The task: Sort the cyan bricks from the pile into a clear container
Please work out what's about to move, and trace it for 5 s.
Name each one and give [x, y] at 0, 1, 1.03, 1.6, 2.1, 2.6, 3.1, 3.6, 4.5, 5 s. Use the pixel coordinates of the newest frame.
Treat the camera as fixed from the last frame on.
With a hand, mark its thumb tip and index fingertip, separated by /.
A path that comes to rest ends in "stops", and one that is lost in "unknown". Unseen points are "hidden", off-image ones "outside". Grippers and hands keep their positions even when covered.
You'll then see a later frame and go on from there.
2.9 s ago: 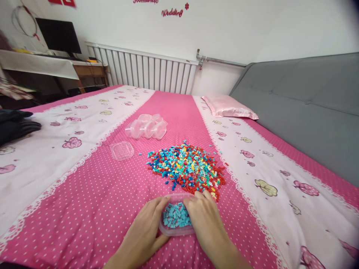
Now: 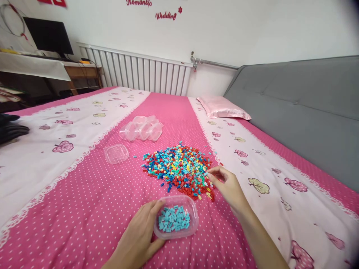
right hand: [207, 174]/[207, 174] [186, 202]/[184, 203] [187, 202]/[185, 203] [201, 203]/[190, 205] [205, 179]/[198, 175] [200, 183]/[196, 180] [200, 183]/[197, 182] [200, 182]/[195, 181] [192, 210]/[186, 217] [199, 191]/[195, 194]

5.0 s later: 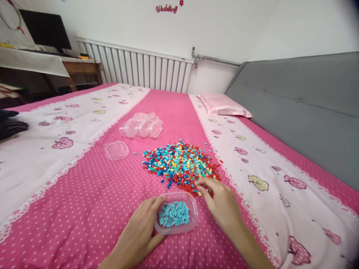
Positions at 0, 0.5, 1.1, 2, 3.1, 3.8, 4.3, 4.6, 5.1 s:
right hand: [199, 188]/[194, 190] [207, 180]/[201, 177] [213, 176]/[207, 176] [201, 185]/[198, 185] [203, 179]/[199, 178] [178, 203]/[170, 207] [180, 204]/[173, 211] [203, 182]/[199, 183] [199, 186]/[195, 186]

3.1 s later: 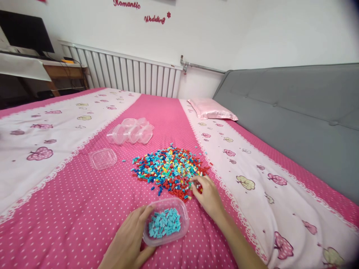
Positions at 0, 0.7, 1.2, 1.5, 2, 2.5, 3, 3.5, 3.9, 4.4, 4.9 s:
right hand: [194, 184]/[191, 183] [170, 211]/[161, 216] [171, 211]/[165, 220] [194, 187]/[190, 188] [191, 191]/[187, 191] [195, 190]/[194, 191] [189, 192]/[186, 191] [193, 191]/[186, 192] [202, 182]/[196, 183] [197, 183]/[190, 180] [191, 185]/[186, 184]

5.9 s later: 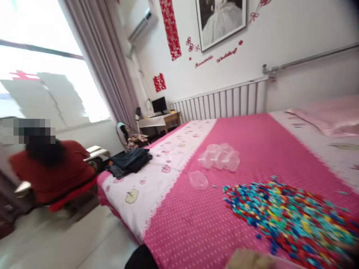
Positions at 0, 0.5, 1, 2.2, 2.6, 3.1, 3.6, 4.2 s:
clear plastic container with cyan bricks: [283, 265] outside outside outside outside outside outside outside
left hand: outside/[278, 261] outside/[318, 254] outside outside outside outside outside outside

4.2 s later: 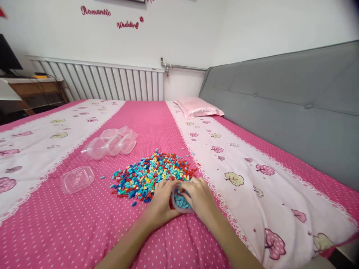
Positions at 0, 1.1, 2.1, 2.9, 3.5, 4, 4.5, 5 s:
clear plastic container with cyan bricks: [186, 197] [166, 172] [177, 185] [179, 194] [179, 193] [177, 189] [173, 195] [172, 195]
left hand: [186, 208]/[182, 185] [165, 183]/[155, 166] [174, 197]/[169, 176] [182, 206]/[175, 183] [181, 206]/[175, 184] [168, 202]/[168, 177] [165, 208]/[163, 183] [165, 206]/[161, 182]
right hand: [182, 192]/[180, 193] [192, 180]/[186, 178] [194, 171]/[190, 170] [180, 189]/[175, 189] [180, 187]/[172, 191] [194, 167]/[190, 167] [190, 176]/[186, 176] [190, 173]/[186, 172]

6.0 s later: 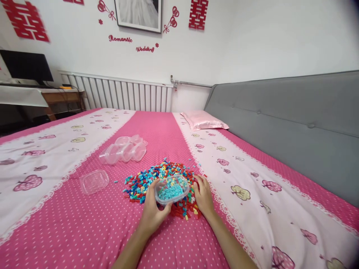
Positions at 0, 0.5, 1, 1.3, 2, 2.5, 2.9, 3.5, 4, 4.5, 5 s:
clear plastic container with cyan bricks: [172, 190] [176, 190] [181, 194] [180, 195] [156, 173] [154, 175] [160, 178] [159, 180] [161, 182] [163, 183] [146, 178]
left hand: [168, 200]/[161, 180] [173, 202]/[165, 182] [176, 209]/[169, 187] [175, 209]/[169, 187] [153, 181]/[148, 164] [154, 185]/[146, 166] [160, 188]/[155, 170] [163, 188]/[158, 170] [164, 192]/[160, 172] [165, 194]/[160, 172] [143, 189]/[144, 169]
right hand: [195, 183]/[192, 177] [197, 185]/[193, 180] [204, 187]/[198, 184] [202, 183]/[198, 179] [179, 172]/[176, 173] [169, 185]/[168, 183] [175, 169]/[176, 170] [163, 174]/[160, 174] [160, 179]/[160, 181] [164, 173]/[163, 175] [185, 165]/[183, 167]

